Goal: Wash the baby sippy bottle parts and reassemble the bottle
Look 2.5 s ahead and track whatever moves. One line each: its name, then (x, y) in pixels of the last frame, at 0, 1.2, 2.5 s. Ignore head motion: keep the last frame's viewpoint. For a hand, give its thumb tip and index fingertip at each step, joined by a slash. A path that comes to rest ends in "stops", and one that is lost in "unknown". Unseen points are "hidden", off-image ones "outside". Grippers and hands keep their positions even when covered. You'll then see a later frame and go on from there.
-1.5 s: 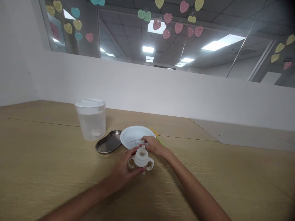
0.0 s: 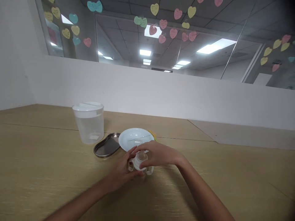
white screw collar ring: (140, 161) (145, 144) (161, 121)
clear silicone nipple: (142, 155) (148, 139) (166, 118)
left hand: (141, 173)/(138, 147) (141, 170)/(138, 145) (138, 136)/(138, 136)
right hand: (141, 166)/(130, 158) (150, 136)/(146, 133) (168, 117)/(169, 115)

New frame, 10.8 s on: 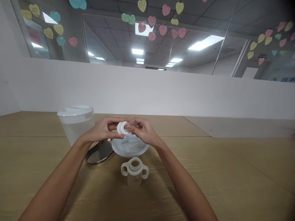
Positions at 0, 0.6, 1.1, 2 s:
white screw collar ring: (123, 128) (125, 125) (117, 123) (124, 145)
clear silicone nipple: (127, 128) (132, 123) (134, 144) (133, 147)
left hand: (125, 137)/(130, 121) (130, 131)/(130, 128) (120, 128)/(124, 117) (124, 149)/(125, 144)
right hand: (125, 126)/(126, 128) (130, 123)/(131, 127) (137, 147)/(136, 142) (141, 138)/(143, 134)

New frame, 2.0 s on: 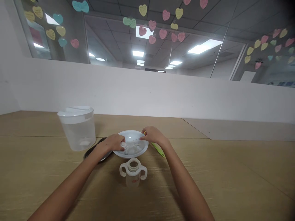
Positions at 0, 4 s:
translucent pitcher with white lid: (78, 128) (85, 124)
left hand: (123, 150)/(125, 145) (64, 101)/(66, 104)
right hand: (141, 139)/(142, 135) (163, 121)/(164, 125)

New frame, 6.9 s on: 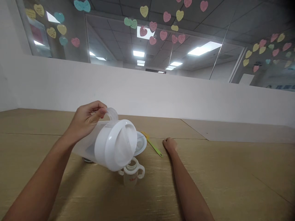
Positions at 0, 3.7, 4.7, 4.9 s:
translucent pitcher with white lid: (106, 144) (69, 130) stops
left hand: (108, 108)/(106, 115) (57, 101)/(73, 98) (136, 141)/(135, 143) (134, 139)/(134, 140)
right hand: (164, 142)/(167, 142) (154, 131)/(156, 135) (149, 144)/(151, 142) (153, 141)/(155, 141)

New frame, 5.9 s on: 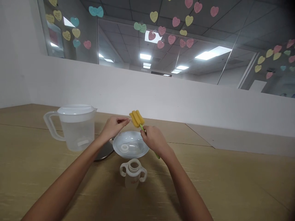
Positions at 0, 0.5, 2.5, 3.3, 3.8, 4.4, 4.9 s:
white screw collar ring: (125, 147) (125, 147) (125, 147) (125, 147) (125, 147) (128, 146) (131, 145)
yellow sponge brush with green handle: (142, 128) (139, 128) (156, 125) stops
sippy straw with white weight: (125, 122) (127, 122) (104, 144) stops
left hand: (130, 122)/(129, 124) (128, 119)/(128, 127) (109, 142)/(107, 142) (110, 140)/(107, 140) (126, 131)/(125, 130) (130, 149)/(134, 142) (130, 148)/(134, 142)
right hand: (142, 131)/(143, 136) (141, 132)/(141, 136) (155, 126)/(157, 134) stops

